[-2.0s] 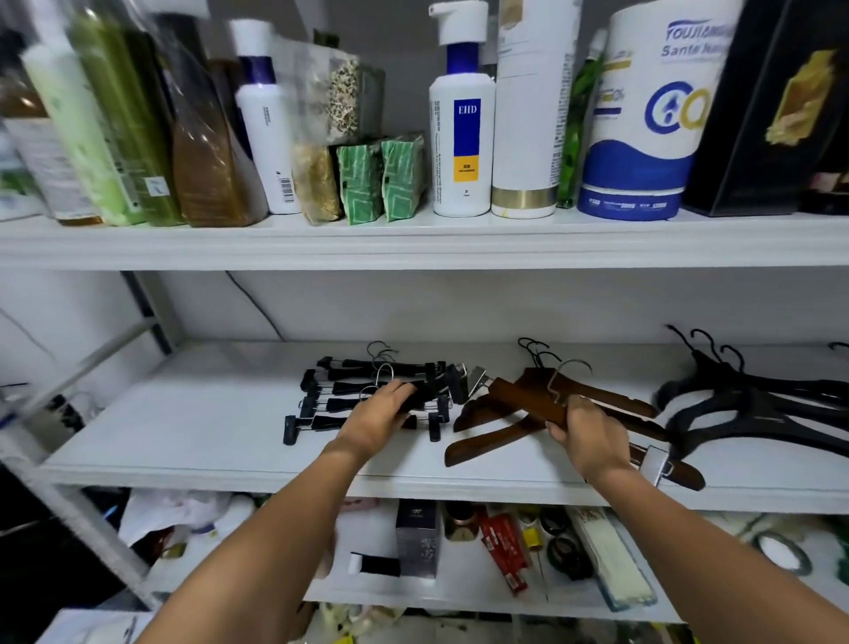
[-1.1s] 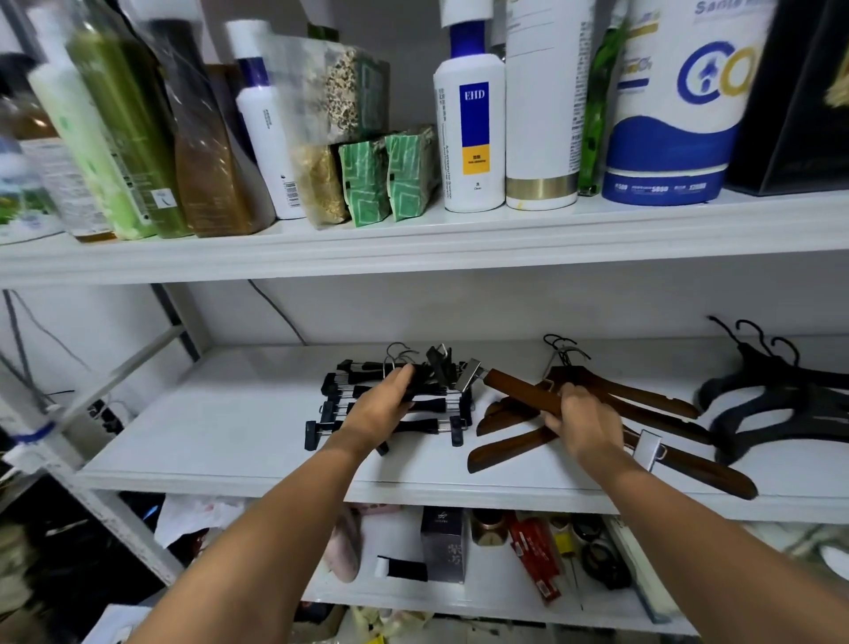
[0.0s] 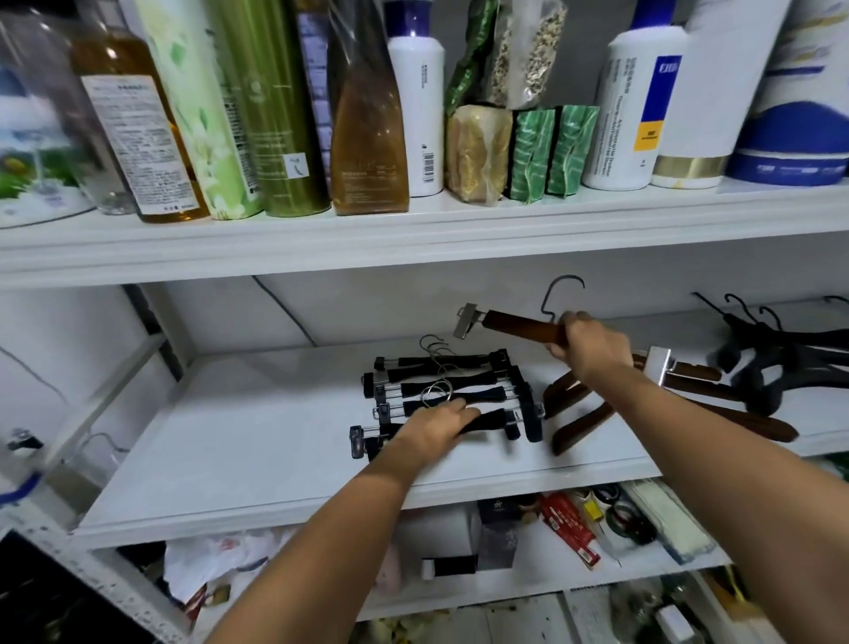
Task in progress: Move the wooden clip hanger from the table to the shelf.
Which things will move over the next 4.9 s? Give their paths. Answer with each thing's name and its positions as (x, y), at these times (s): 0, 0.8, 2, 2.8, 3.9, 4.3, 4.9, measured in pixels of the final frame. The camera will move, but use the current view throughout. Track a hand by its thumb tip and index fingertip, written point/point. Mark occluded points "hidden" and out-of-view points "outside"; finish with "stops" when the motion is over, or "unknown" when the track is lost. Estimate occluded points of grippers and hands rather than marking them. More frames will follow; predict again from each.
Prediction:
wooden clip hanger: (557, 335) (471, 355) (277, 406) (268, 415) stops
black clip hanger: (458, 422) (456, 446) (462, 445) (462, 445) (455, 444) (459, 427) (482, 364)
left hand: (460, 424)/(477, 401) (466, 443)/(474, 428) (239, 443)/(240, 430) (238, 448)/(240, 434) (453, 436)/(456, 413) (458, 421)/(458, 398) (465, 377)/(467, 353)
right hand: (548, 339)/(564, 328) (469, 362)/(480, 349) (282, 413)/(293, 398) (288, 413)/(295, 402) (495, 451)/(494, 426) (489, 428)/(490, 410) (510, 364)/(502, 332)

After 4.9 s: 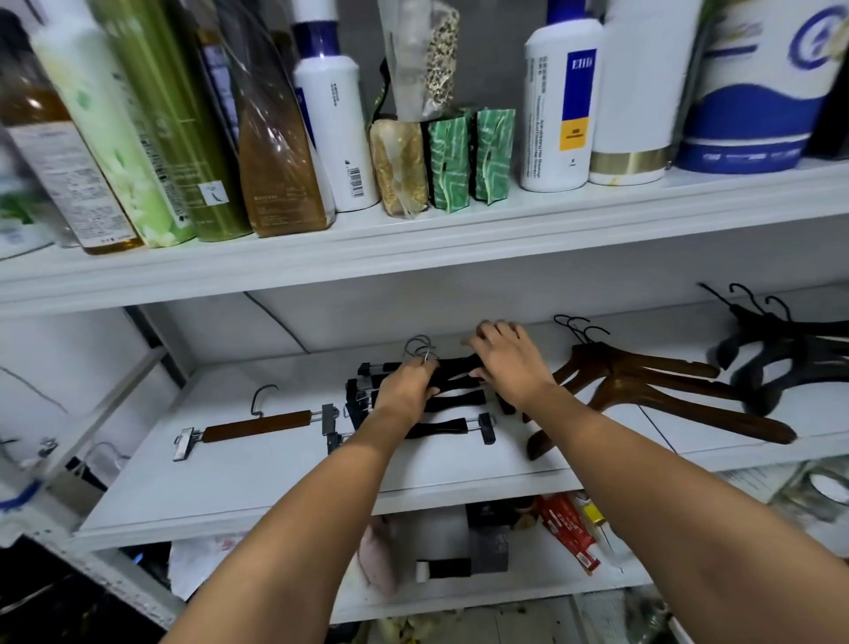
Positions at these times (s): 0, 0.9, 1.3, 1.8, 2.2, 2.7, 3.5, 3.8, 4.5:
black clip hanger: (447, 369) (410, 369) (393, 371) (426, 423) (417, 439) (418, 438) (436, 436) (442, 448) (442, 448)
left hand: (430, 383)/(434, 359) (415, 373)/(413, 359) (398, 375)/(397, 357) (406, 418)/(411, 402) (387, 444)/(403, 417) (411, 449)/(407, 419) (424, 438)/(423, 408) (423, 403)/(426, 376) (579, 345)/(600, 313)
right hand: (472, 369)/(465, 337) (421, 404)/(435, 371) (420, 399)/(429, 386) (455, 419)/(460, 406) (447, 443)/(451, 428) (444, 449)/(451, 411) (452, 438)/(465, 404) (459, 407)/(473, 374) (617, 368)/(641, 329)

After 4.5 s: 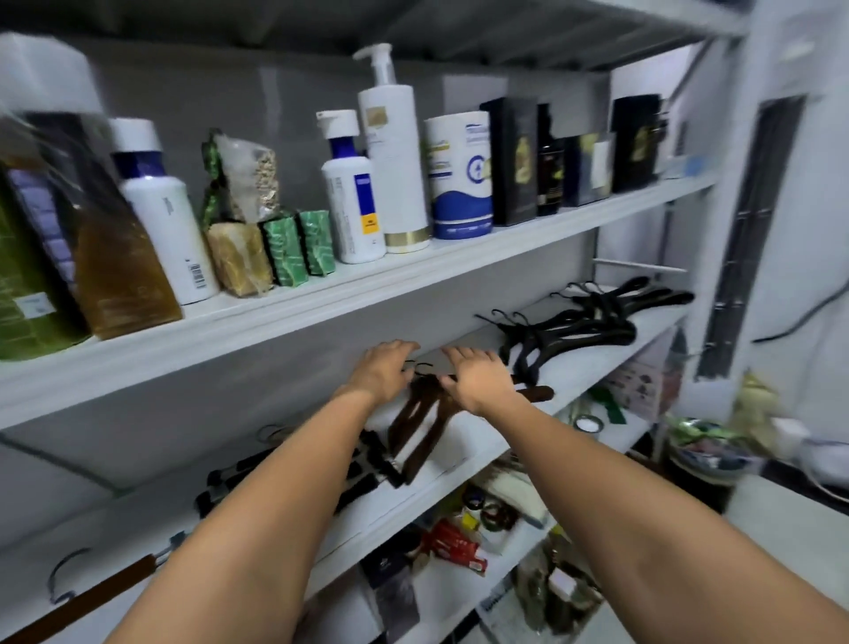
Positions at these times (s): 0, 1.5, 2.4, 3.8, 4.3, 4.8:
left hand: (410, 366)/(415, 340) outside outside unknown
right hand: (438, 372)/(443, 343) outside outside unknown

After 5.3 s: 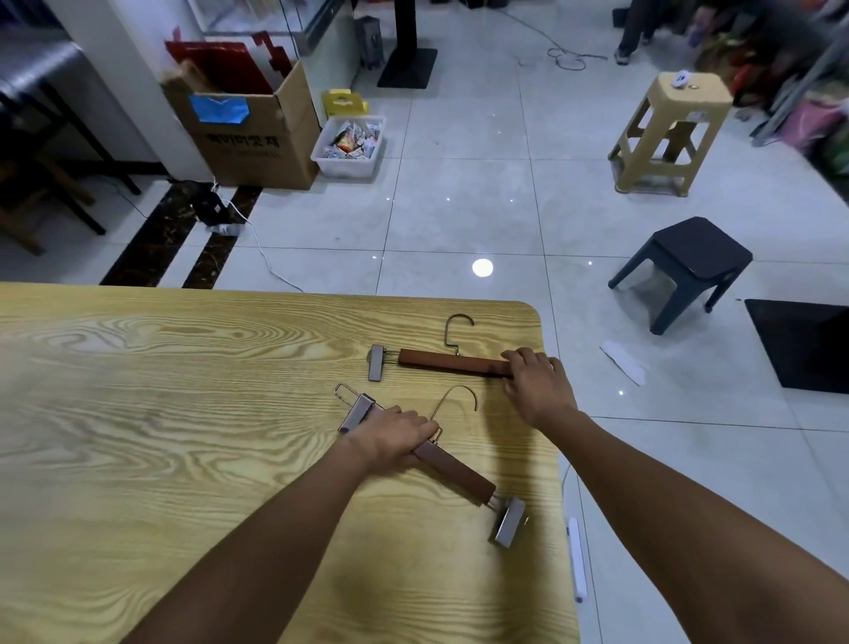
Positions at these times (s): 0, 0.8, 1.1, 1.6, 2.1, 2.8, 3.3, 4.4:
wooden clip hanger with printed lettering: (432, 455) (341, 425) (352, 405) (356, 398) (307, 410) outside outside hidden
wooden clip hanger: (459, 364) (455, 363) (455, 360) (451, 367) (442, 344) (255, 361) outside hidden
left hand: (421, 447)/(435, 424) (332, 433)/(328, 411) (346, 414)/(340, 395) (349, 407)/(345, 388) (303, 419)/(294, 396) (55, 586)/(27, 555) outside unknown
right hand: (509, 374)/(506, 347) (470, 378)/(468, 353) (476, 374)/(468, 350) (475, 375)/(470, 364) (447, 349)/(455, 329) (253, 368)/(281, 342) outside unknown

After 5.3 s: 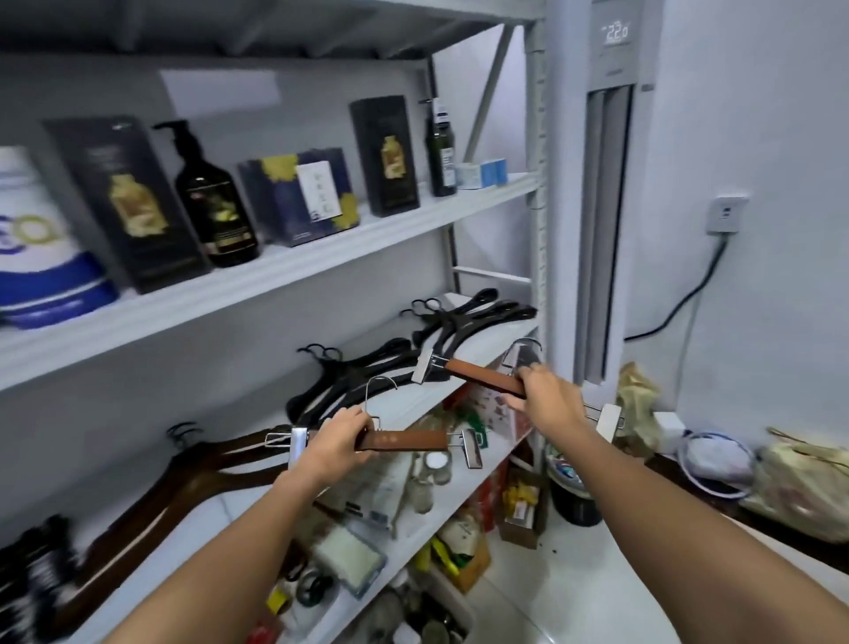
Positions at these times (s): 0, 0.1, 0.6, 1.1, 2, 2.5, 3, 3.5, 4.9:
wooden clip hanger with printed lettering: (378, 440) (341, 452) (118, 578) outside outside outside outside outside outside
wooden clip hanger: (511, 385) (476, 394) (314, 460) (102, 573) outside outside outside outside outside
left hand: (377, 448)/(372, 431) (341, 460)/(333, 445) (130, 589)/(112, 570) outside outside outside outside outside outside
right hand: (503, 391)/(518, 383) (466, 400)/(484, 390) (299, 475)/(320, 456) (80, 595)/(120, 565) outside outside outside outside outside

